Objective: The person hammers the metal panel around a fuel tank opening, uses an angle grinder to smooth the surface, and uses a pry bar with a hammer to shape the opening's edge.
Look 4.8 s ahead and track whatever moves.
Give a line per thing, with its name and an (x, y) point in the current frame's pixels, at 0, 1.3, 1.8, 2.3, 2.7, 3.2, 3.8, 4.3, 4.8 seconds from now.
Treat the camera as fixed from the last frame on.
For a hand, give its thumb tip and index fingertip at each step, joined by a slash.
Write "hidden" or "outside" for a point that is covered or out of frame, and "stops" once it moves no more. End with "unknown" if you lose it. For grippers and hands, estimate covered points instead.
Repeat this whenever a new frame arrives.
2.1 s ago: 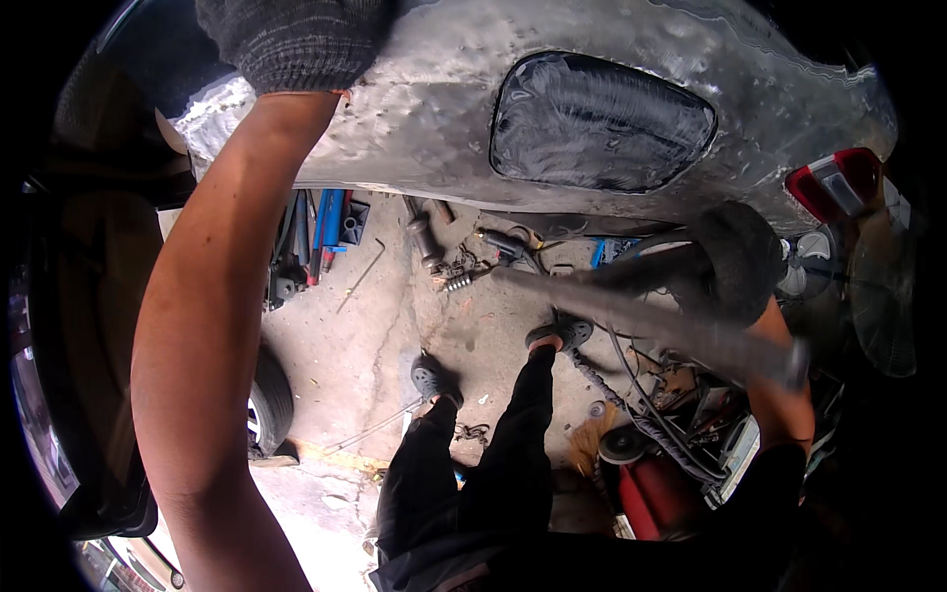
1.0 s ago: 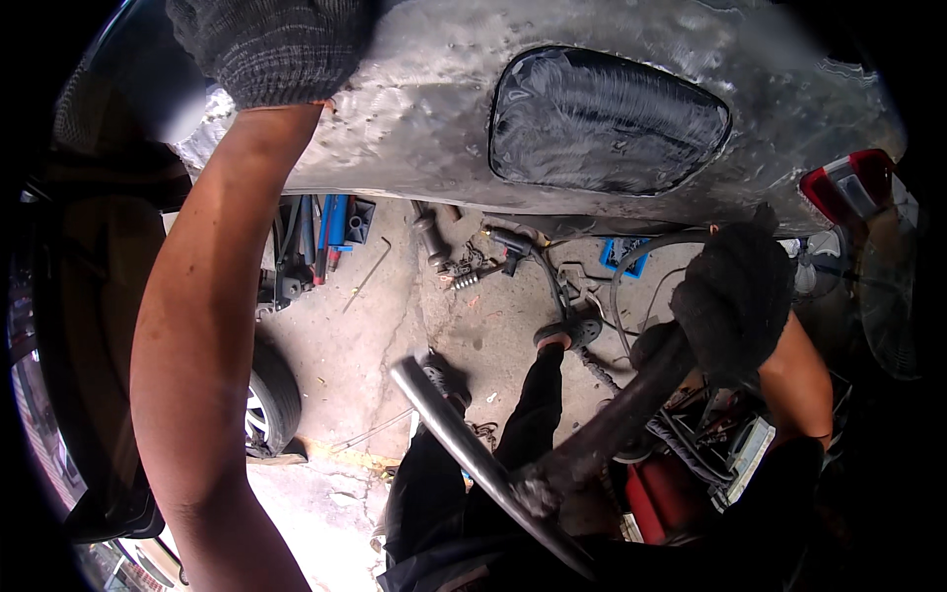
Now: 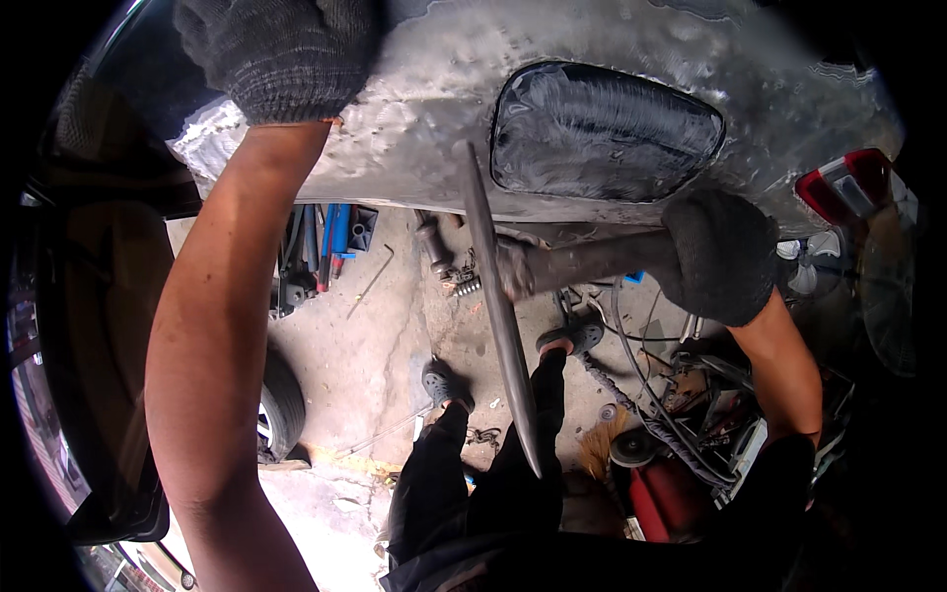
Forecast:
T-shaped metal body hammer: (559, 266) (616, 407) (602, 361) (724, 282) (684, 239) (661, 295) (659, 261) (671, 273) (689, 374)
sanded fuel filler door: (605, 132) (605, 132) (605, 132) (613, 159) (598, 172) (582, 184) (572, 162) (581, 179) (622, 146)
right hand: (649, 243)/(668, 200) (594, 450)/(597, 451) (590, 400)/(591, 400) (675, 265)/(670, 260) (633, 239)/(661, 213) (605, 269)/(625, 247) (619, 254)/(616, 214) (635, 268)/(630, 212) (704, 341)/(702, 315)

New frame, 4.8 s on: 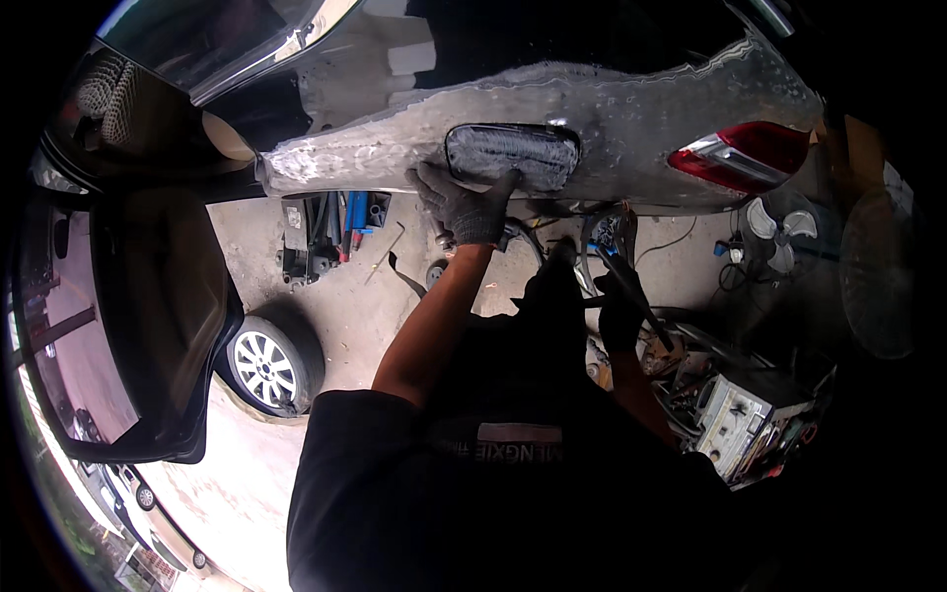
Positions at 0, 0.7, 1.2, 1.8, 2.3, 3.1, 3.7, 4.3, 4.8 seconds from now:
T-shaped metal body hammer: (599, 300) (559, 381) (584, 354) (603, 325) (582, 313) (520, 279) (488, 227) (498, 208) (491, 223)
left hand: (515, 179)/(419, 167) (521, 177)/(425, 159) (497, 167)/(415, 155) (421, 206)/(385, 203) (426, 206)/(387, 198) (485, 279)/(479, 247) (443, 220)/(456, 242) (470, 215)/(481, 214) (469, 232)/(475, 218)
right hand: (607, 276)/(608, 259) (552, 368)/(560, 353) (589, 328)/(580, 324) (609, 294)/(597, 295) (581, 282)/(570, 289) (506, 275)/(512, 268) (506, 244)/(522, 216) (517, 224)/(534, 206) (505, 243)/(517, 226)

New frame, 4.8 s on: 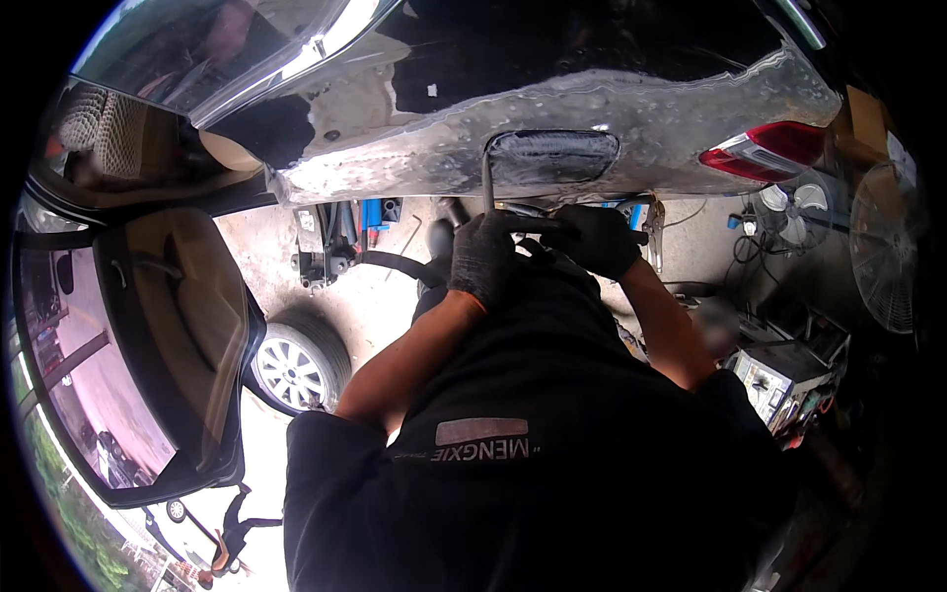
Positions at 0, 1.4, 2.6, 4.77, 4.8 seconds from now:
T-shaped metal body hammer: (533, 225) (543, 223) (614, 273) (641, 232) (641, 234)
sanded fuel filler door: (552, 157) (552, 157) (552, 157) (564, 211) (562, 211)
left hand: (514, 237)/(518, 223) (544, 246)/(515, 227) (439, 192)/(382, 187) (577, 171)/(570, 168) (576, 166)/(568, 169)
right hand: (547, 244)/(557, 225) (559, 234)/(576, 215) (591, 283)/(599, 280) (603, 227)/(600, 216) (613, 232)/(611, 221)

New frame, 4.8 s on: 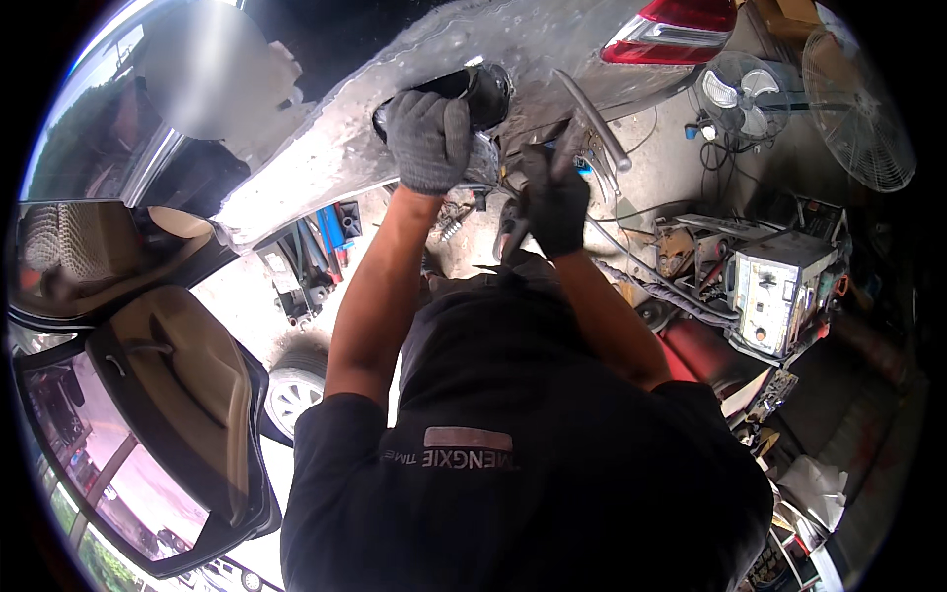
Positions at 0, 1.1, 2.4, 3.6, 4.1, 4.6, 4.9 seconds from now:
T-shaped metal body hammer: (564, 152) (609, 167) (638, 152) (571, 285) (508, 286) (443, 319) (431, 309)
sanded fuel filler door: (473, 158) (481, 173) (470, 124) (452, 111) (452, 111) (452, 111) hidden
left hand: (464, 107)/(459, 114) (457, 111)/(451, 112) (488, 106)/(427, 68) (398, 114)/(342, 53) (400, 136)/(348, 88) (420, 308)/(424, 314) (405, 308)/(408, 322)
right hand: (531, 159)/(529, 151) (601, 219)/(604, 214) (624, 195)/(626, 202) (557, 310)/(560, 316) (519, 322)/(525, 324) (412, 187)/(457, 165) (422, 153)/(462, 142)

